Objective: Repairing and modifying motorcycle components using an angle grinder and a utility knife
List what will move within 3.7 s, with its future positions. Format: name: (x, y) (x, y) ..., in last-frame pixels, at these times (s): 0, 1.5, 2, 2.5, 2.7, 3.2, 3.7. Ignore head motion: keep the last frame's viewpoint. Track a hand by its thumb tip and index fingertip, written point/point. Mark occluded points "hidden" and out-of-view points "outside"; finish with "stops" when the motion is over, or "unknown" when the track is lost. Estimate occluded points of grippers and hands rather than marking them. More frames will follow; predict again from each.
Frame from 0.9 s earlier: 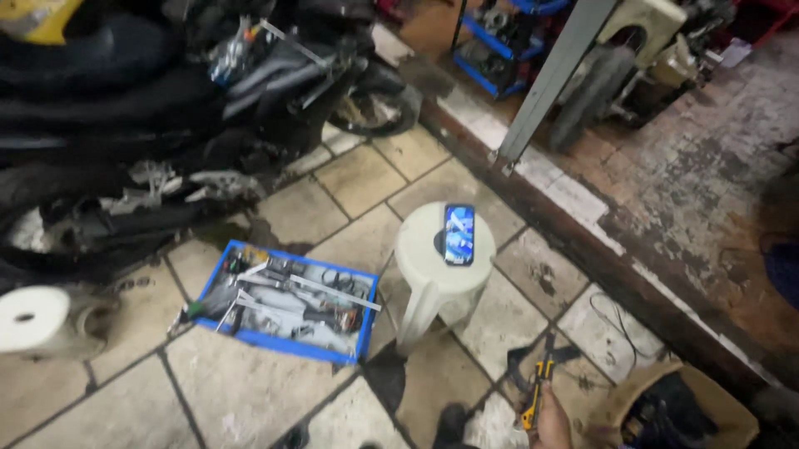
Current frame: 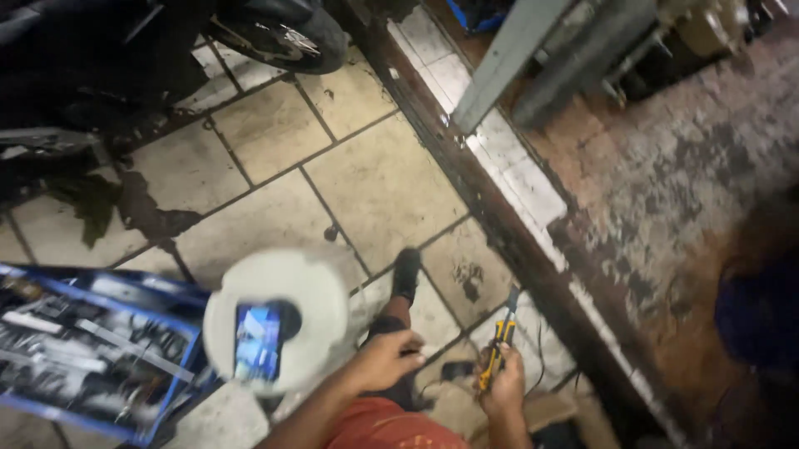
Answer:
yellow and black utility knife: (499, 342) outside outside outside outside outside outside
right hand: (506, 345)/(496, 350) outside outside outside outside outside outside

